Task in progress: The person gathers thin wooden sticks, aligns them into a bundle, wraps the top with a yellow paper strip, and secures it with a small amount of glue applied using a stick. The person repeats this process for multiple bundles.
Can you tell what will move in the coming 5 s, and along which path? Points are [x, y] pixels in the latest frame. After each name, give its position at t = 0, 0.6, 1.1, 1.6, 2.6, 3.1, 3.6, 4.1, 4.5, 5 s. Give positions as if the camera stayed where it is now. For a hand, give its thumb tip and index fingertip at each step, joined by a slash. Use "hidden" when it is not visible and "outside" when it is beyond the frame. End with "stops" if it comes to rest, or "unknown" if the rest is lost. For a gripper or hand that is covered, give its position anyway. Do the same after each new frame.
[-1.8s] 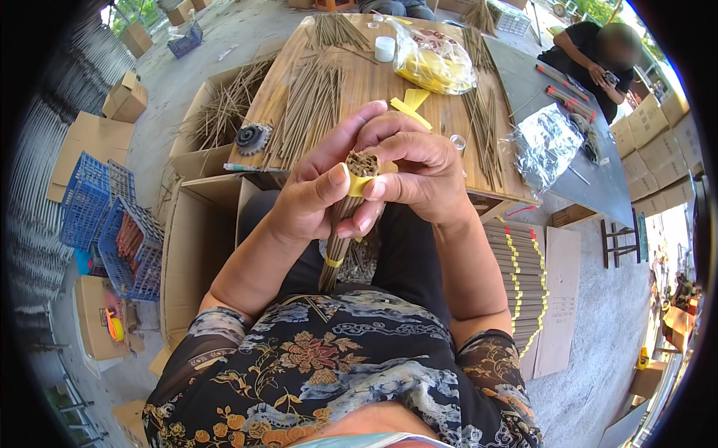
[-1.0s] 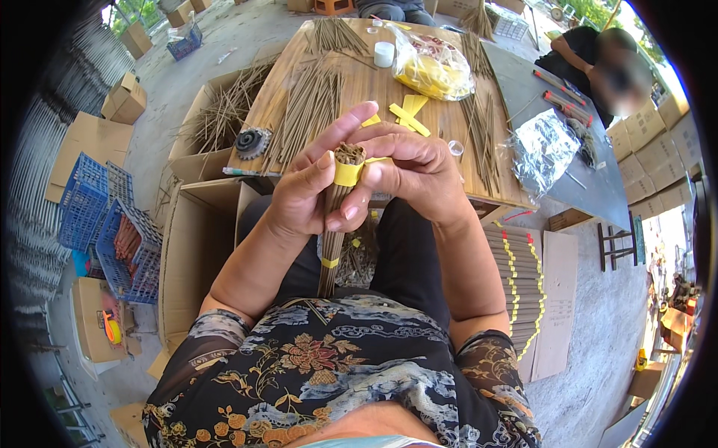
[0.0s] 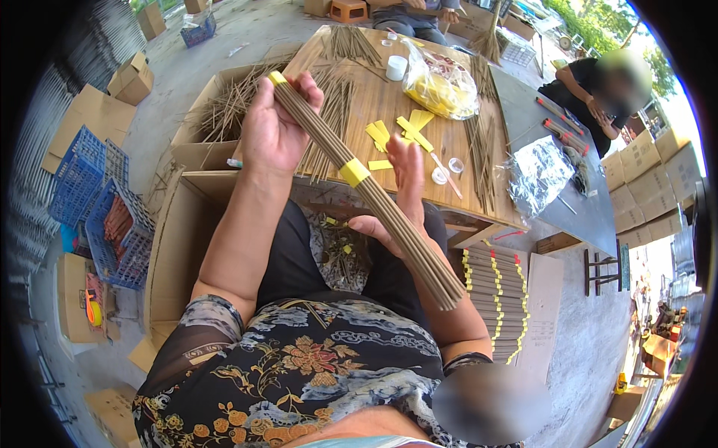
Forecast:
bundle of thin wooden sticks: [359, 179] [368, 185] [336, 207] [329, 193] [330, 142] [302, 226] [283, 297] [299, 280] [289, 253] [280, 245]
yellow paper strip: [383, 165] [383, 165] [383, 165] [383, 165] [383, 165] [383, 165] [383, 165] [383, 165] [383, 165] [390, 180]
left hand: [261, 80]/[286, 81] [325, 115]/[348, 61] [317, 72]/[333, 69] [334, 79]/[343, 76] [367, 135]/[355, 105] [364, 216]/[370, 190] [343, 223]/[358, 242] [334, 230]/[345, 257] [317, 202]/[327, 225] [308, 190]/[319, 213]
right hand: [351, 222]/[404, 145] [340, 202]/[344, 210] [303, 198]/[314, 209] [297, 185]/[303, 191] [305, 186]/[305, 147] [344, 191]/[360, 182] [340, 210]/[347, 208] [337, 243]/[330, 215] [348, 188]/[335, 180] [386, 190]/[382, 181]

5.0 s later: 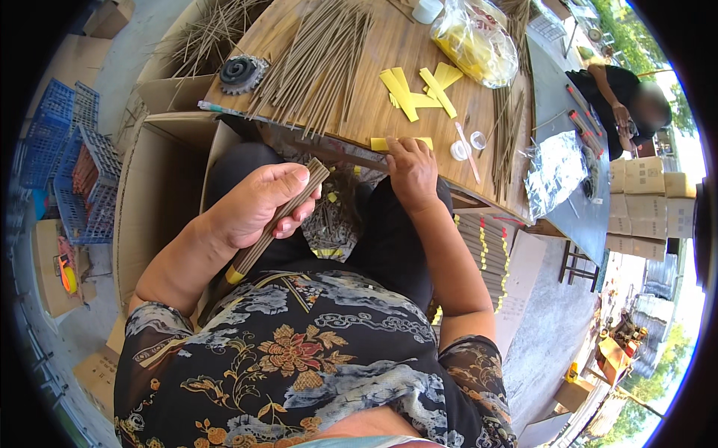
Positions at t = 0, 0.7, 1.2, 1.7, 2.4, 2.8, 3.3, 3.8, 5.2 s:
bundle of thin wooden sticks: [264, 241] [261, 240] [257, 248] [255, 268] [250, 278] [290, 253] [295, 253] [299, 250] [332, 260]
yellow paper strip: [401, 143] [396, 146] [405, 146] [368, 211] [337, 254] [335, 247] [336, 244] [334, 229] [356, 236]
yellow paper strip: hidden [419, 100] [429, 121] stops
left hand: [304, 167]/[315, 196] [308, 170]/[317, 196] [310, 174]/[319, 200] [303, 192]/[314, 218] [297, 219]/[313, 222] [318, 231]/[331, 219] [312, 225]/[335, 219] [318, 231]/[339, 223] [347, 250]/[361, 205]
right hand: [394, 155]/[392, 143] [414, 108]/[418, 109] [390, 156]/[391, 148] [364, 208]/[355, 199] [335, 244]/[331, 240] [331, 233]/[333, 238] [334, 229]/[336, 237] [333, 230]/[342, 237] [360, 256]/[345, 235]

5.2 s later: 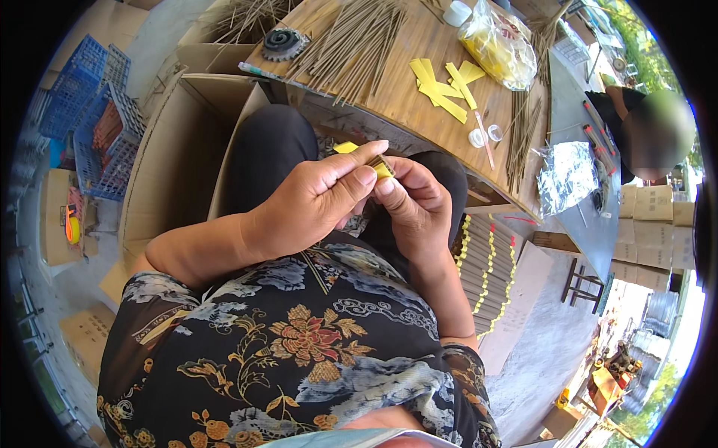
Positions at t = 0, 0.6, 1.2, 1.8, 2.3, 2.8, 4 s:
bundle of thin wooden sticks: [353, 190] [338, 222] [342, 214] [351, 184] [353, 181] [352, 209] [340, 241]
yellow paper strip: [379, 170] [370, 183] [383, 186] [381, 164] [363, 144] [375, 164] [384, 221]
left hand: [370, 176]/[386, 147] [369, 187]/[368, 134] [370, 174]/[371, 136] [370, 162]/[366, 132] [371, 162]/[343, 110] [380, 177]/[358, 120] [386, 214]/[407, 171]
right hand: [382, 185]/[369, 168] [382, 213]/[378, 177] [375, 202]/[401, 206] [381, 175]/[410, 169] [373, 174]/[372, 166] [389, 198]/[380, 171] [401, 228]/[391, 207]

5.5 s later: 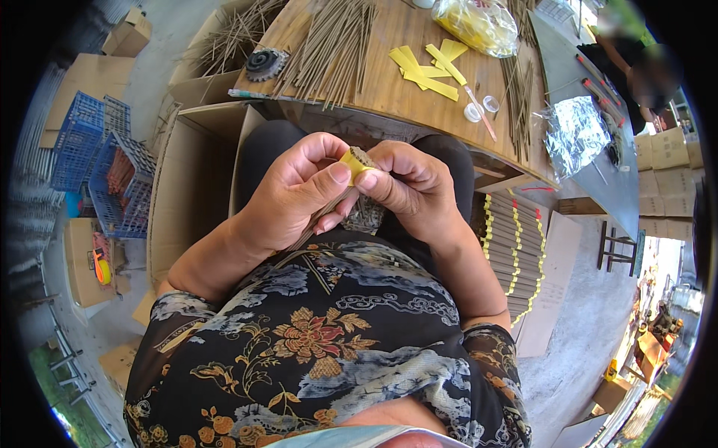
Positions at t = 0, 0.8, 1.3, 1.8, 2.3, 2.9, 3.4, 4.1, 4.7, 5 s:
bundle of thin wooden sticks: [325, 211] [375, 226] [427, 188] [405, 124] [393, 129] [380, 123] [375, 123] [348, 133] stops
yellow paper strip: [355, 167] [410, 191] [470, 154] [424, 74] [418, 79] [407, 74] [399, 57] [364, 52] stops
flat glue applicator stick: [480, 113] [480, 113] [480, 113] [472, 107] [485, 119] [486, 116] [484, 94] [394, 80] [387, 84] [399, 91]
left hand: [346, 166]/[356, 163] [414, 200]/[415, 181] [479, 154]/[475, 175] [416, 63]/[430, 71] [410, 68]/[423, 69] [394, 63]/[411, 65] [374, 44]/[408, 45] [341, 36]/[383, 36] [340, 39]/[387, 44] [339, 39]/[387, 45]
right hand: [357, 183]/[366, 181] [405, 218]/[425, 160] [450, 200]/[470, 129] [476, 122]/[482, 124] [496, 130]/[494, 134] [500, 123]/[501, 132] [496, 123]/[497, 112] [426, 113]/[420, 98] [428, 107]/[412, 106] [435, 108]/[416, 113]

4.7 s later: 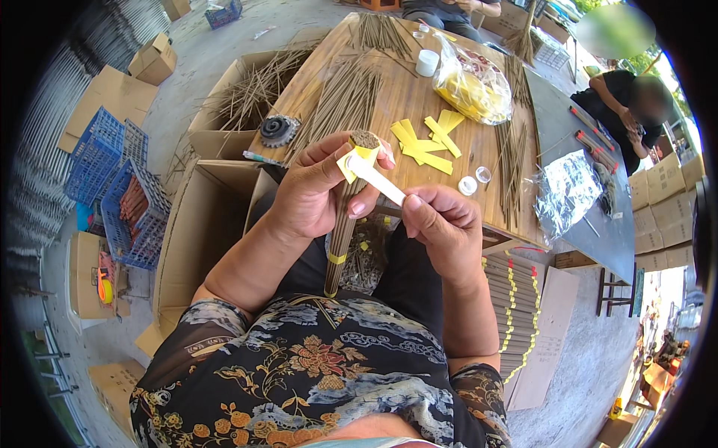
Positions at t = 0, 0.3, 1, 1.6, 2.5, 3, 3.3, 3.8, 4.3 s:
bundle of thin wooden sticks: [341, 233] [342, 232] [340, 231] [345, 229] [380, 213] [381, 229] [375, 248] [366, 259] [357, 270]
yellow paper strip: [358, 160] [360, 158] [355, 157] [359, 157] [401, 160] [422, 186] [408, 197] [397, 214] [392, 212]
flat glue applicator stick: [379, 181] [389, 187] [370, 193] [391, 177] [472, 178] [470, 185] stops
left hand: [340, 146]/[379, 149] [339, 144]/[378, 150] [332, 141]/[376, 150] [337, 141]/[380, 150] [390, 151]/[408, 147] [417, 177]/[426, 168] [397, 191]/[424, 195] [380, 195]/[424, 206] [375, 196]/[421, 201]
right hand: [412, 203]/[399, 199] [419, 202]/[402, 206] [407, 202]/[391, 211] [419, 208]/[415, 195] [474, 194]/[477, 193] [425, 203]/[433, 164] [401, 215]/[407, 171] [397, 227]/[396, 181] [402, 220]/[395, 172]

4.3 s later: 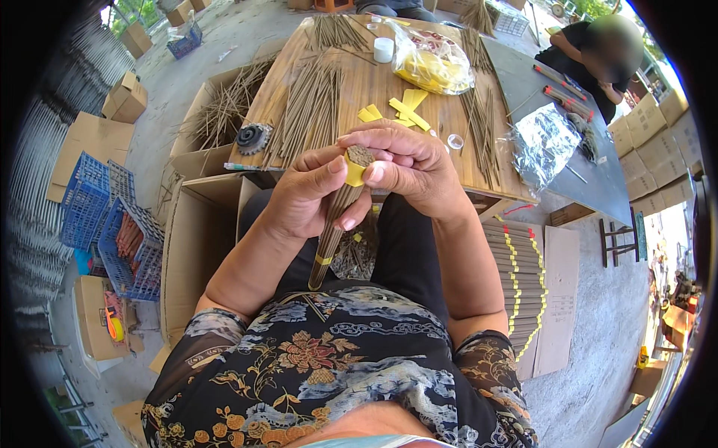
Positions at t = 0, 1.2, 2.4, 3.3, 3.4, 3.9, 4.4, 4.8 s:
bundle of thin wooden sticks: [333, 233] [329, 164] [494, 317] hidden hidden hidden hidden hidden
yellow paper strip: [355, 172] [351, 286] hidden hidden hidden hidden hidden hidden
left hand: [335, 159]/[381, 159] [318, 107]/[338, 100] [387, 142]/[384, 139] [232, 273]/[231, 273] [242, 279]/[240, 279] [259, 288]/[257, 290] stops
right hand: [365, 177]/[350, 136] [351, 222]/[333, 216] [496, 300]/[492, 308] [484, 205]/[478, 212] [475, 193]/[471, 199] [476, 185]/[477, 191] stops

